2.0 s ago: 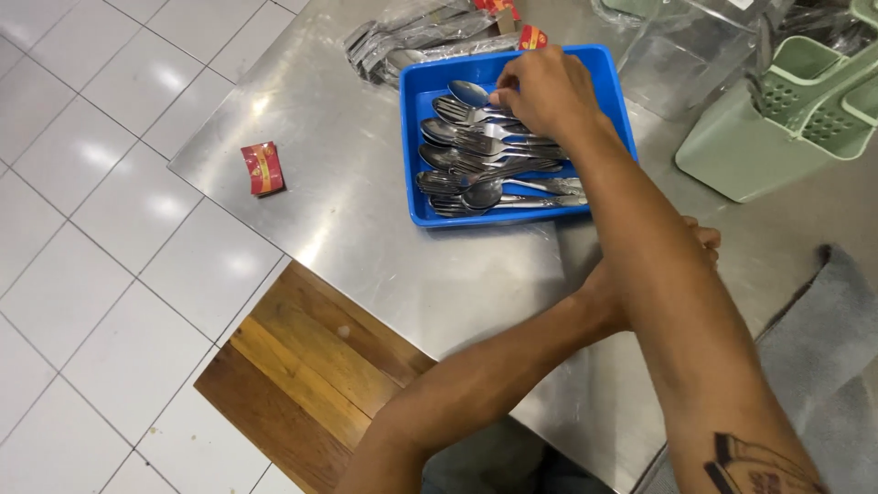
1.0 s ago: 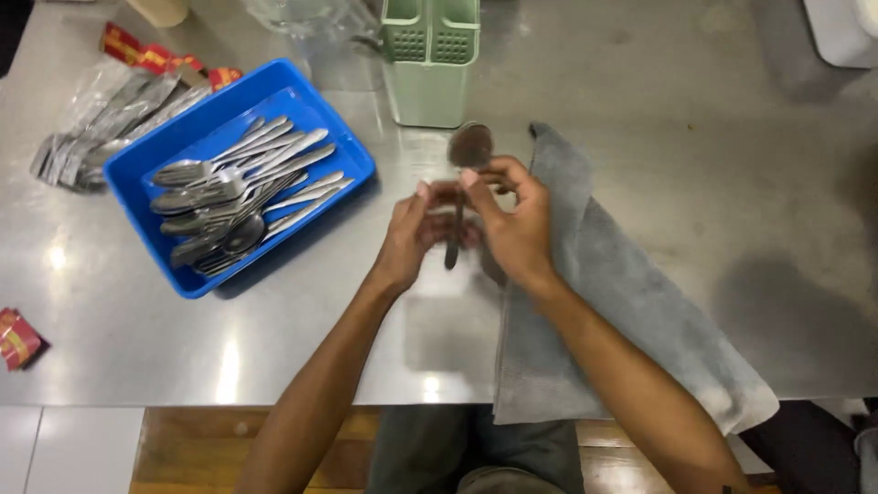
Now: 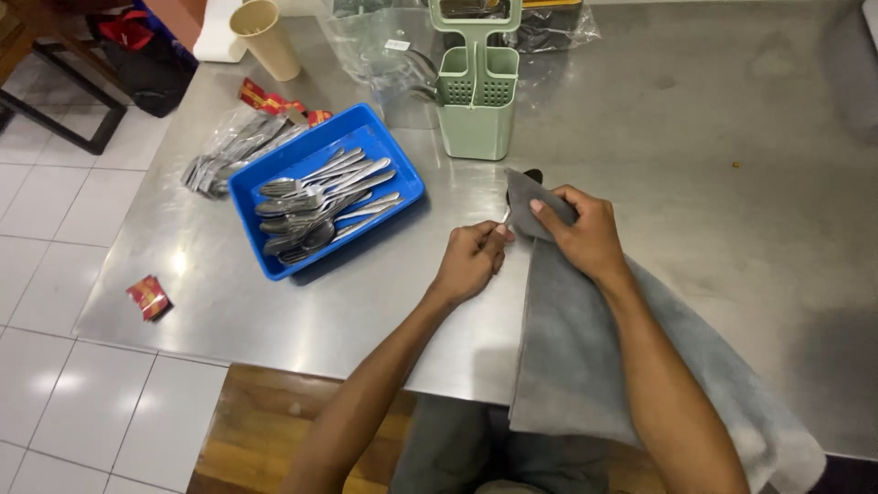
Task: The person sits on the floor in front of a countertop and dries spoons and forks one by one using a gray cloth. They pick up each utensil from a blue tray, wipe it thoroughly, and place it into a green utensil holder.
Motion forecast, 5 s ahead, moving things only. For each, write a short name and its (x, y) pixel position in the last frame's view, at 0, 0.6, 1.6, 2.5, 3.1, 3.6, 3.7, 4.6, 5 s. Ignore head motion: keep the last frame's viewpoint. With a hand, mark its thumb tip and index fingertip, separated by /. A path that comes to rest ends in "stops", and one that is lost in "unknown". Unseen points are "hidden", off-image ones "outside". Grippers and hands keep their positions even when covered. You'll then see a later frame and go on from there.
gray cloth: (610, 350) (623, 348) (593, 307) (606, 310) (585, 302) stops
left hand: (503, 228)/(514, 245) (507, 230)/(508, 262) (501, 216)/(507, 236) (515, 225)/(515, 253) (513, 229)/(515, 252) (509, 225)/(509, 252) (504, 215)/(509, 246) (513, 222)/(513, 254) (514, 221)/(515, 252)
right hand: (533, 202)/(540, 209) (542, 190)/(554, 207) (582, 194)/(565, 189) (553, 181)/(565, 180) (549, 189)/(551, 186) (521, 219)/(522, 215) (522, 227)/(525, 223) (530, 204)/(532, 203) (552, 184)/(553, 184)

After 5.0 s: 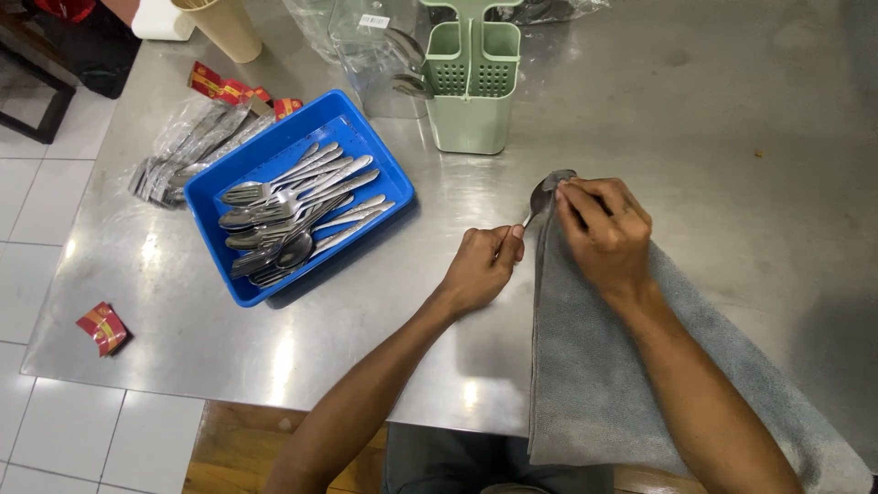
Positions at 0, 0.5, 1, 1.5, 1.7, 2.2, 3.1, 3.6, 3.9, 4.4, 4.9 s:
metal spoon: (525, 222) (505, 200) (509, 214) (511, 224) (512, 222) (507, 217) (513, 217) (507, 219) (516, 227) stops
left hand: (517, 228)/(519, 262) (504, 210)/(513, 226) (500, 217)/(493, 253) (505, 225)/(487, 263) (506, 223)/(489, 264) (499, 217)/(483, 256) (505, 219)/(489, 258) (502, 222)/(490, 269) (511, 231)/(489, 275) (510, 228)/(488, 269) (512, 225)/(492, 269)
right hand: (562, 187)/(564, 187) (579, 221)/(580, 209) (578, 188)/(589, 184) (564, 194)/(570, 193) (541, 212)/(544, 211) (637, 161)/(641, 159) (522, 225)/(525, 225) (644, 163)/(644, 163) (578, 210)/(586, 211) (590, 182)/(595, 186) (566, 196)/(574, 183)

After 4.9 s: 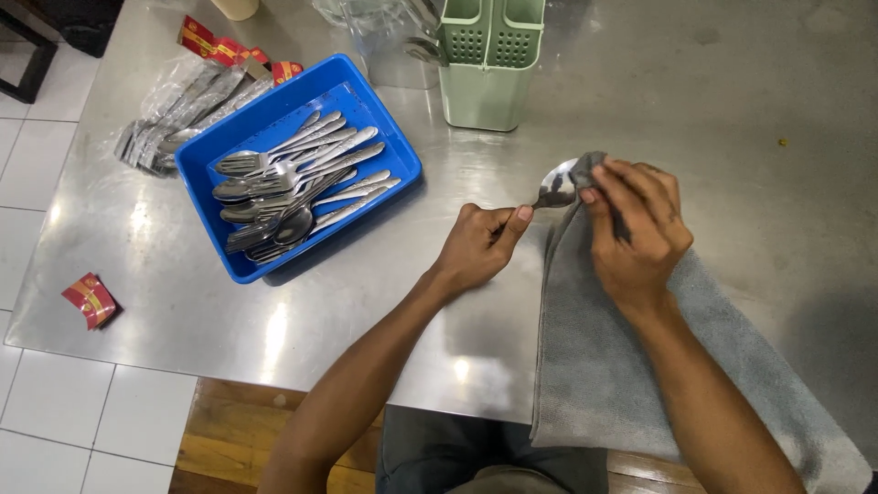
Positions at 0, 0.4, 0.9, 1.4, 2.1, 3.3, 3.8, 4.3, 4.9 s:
metal spoon: (532, 206) (531, 203) (532, 201) (532, 205) (532, 206) (531, 210) (532, 206) (534, 211) (561, 232)
gray cloth: (634, 346) (643, 353) (644, 353) (634, 356) (637, 352) (656, 362) (661, 361) (657, 356) (642, 362)
left hand: (525, 208)/(501, 253) (525, 206)/(503, 251) (525, 207)/(504, 251) (523, 210)/(503, 250) (522, 210)/(509, 252) (525, 212)/(500, 258) (526, 210)/(501, 257) (533, 212)/(519, 264) (559, 229)/(540, 288)
right hand: (587, 180)/(597, 167) (550, 201)/(541, 203) (547, 199)/(538, 200) (558, 186)/(553, 191) (574, 180)/(577, 182) (568, 217)/(566, 222) (556, 211)/(550, 216) (647, 180)/(650, 175) (596, 187)/(605, 184)

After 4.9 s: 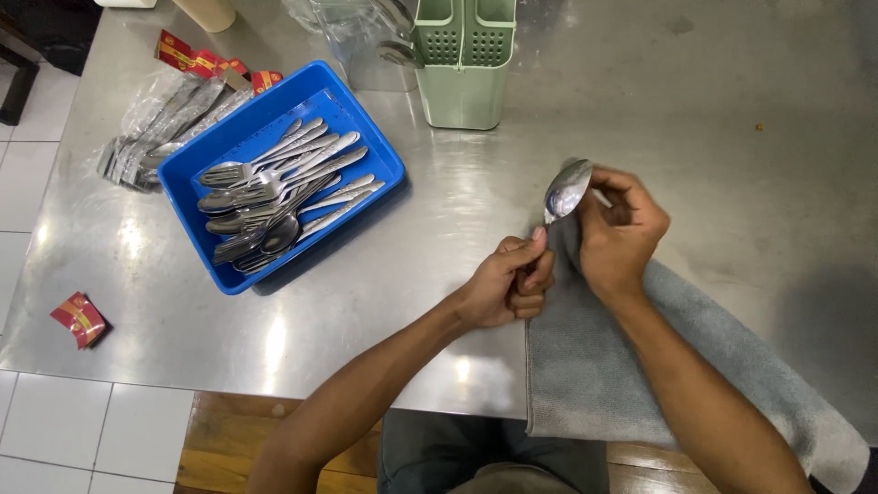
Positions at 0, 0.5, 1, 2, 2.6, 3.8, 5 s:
metal spoon: (545, 226) (503, 190) (529, 202) (522, 211) (522, 216) (544, 189) (552, 194)
left hand: (542, 224)/(528, 284) (502, 189)/(504, 247) (521, 210)/(509, 263) (509, 220)/(512, 264) (504, 234)/(505, 250) (498, 200)/(487, 235) (513, 203)/(496, 239)
right hand: (577, 181)/(586, 177) (570, 204)/(581, 192) (532, 207)/(529, 209) (564, 193)/(561, 194) (524, 201)/(514, 207) (538, 193)/(537, 176) (520, 207)/(521, 195)

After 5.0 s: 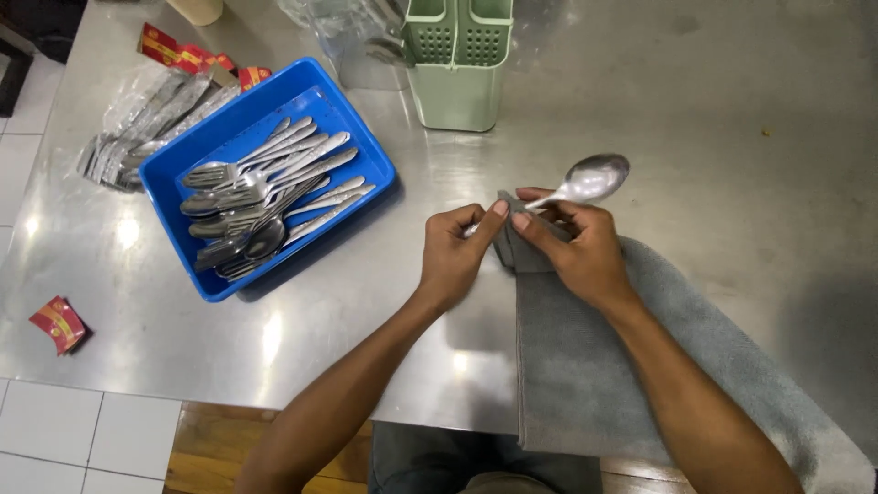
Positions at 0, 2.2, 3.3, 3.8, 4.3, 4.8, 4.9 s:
metal spoon: (546, 200) (548, 186) (560, 145) (558, 155) (569, 151) (566, 162) (573, 157)
gray cloth: (620, 357) (633, 358) (621, 335) (627, 344) stops
right hand: (512, 214)/(514, 201) (522, 195)/(524, 203) (529, 160)/(541, 165) (533, 169)/(555, 195) (537, 167)/(545, 175) (516, 191)/(527, 198) (523, 190)/(533, 198)

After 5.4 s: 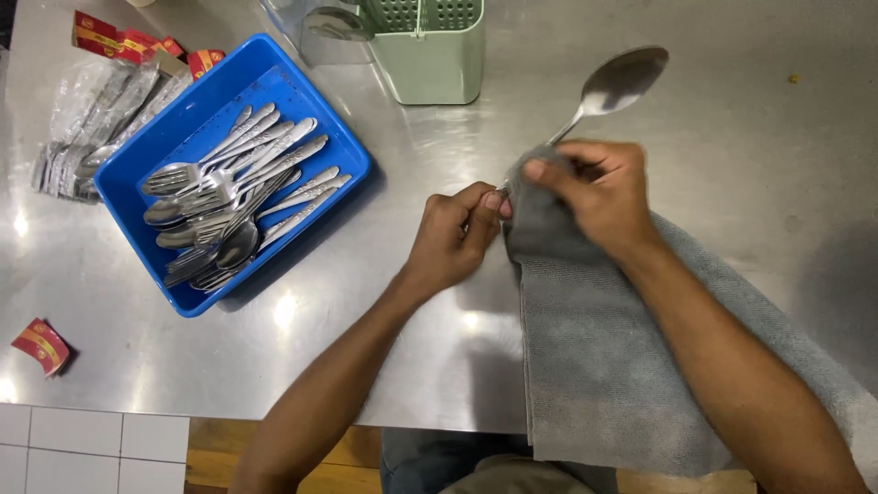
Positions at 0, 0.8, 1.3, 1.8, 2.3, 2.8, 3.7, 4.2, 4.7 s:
metal spoon: (571, 125) (568, 120) (576, 135) (571, 123) (572, 124) (574, 141) (583, 139) (581, 134) (576, 131)
left hand: (498, 199)/(509, 221) (488, 198)/(503, 221) (490, 196)/(506, 220) (491, 194)/(504, 220) (495, 194)/(510, 219) (491, 192)/(507, 217) (504, 201)/(511, 205) (502, 202)/(511, 200) (506, 196)/(512, 191)
right hand: (521, 162)/(530, 163) (505, 170)/(522, 175) (511, 178)/(527, 185) (509, 170)/(526, 177) (531, 144)/(545, 156) (499, 184)/(516, 196) (577, 126)/(592, 135) (535, 164)/(552, 167) (509, 183)/(525, 181)

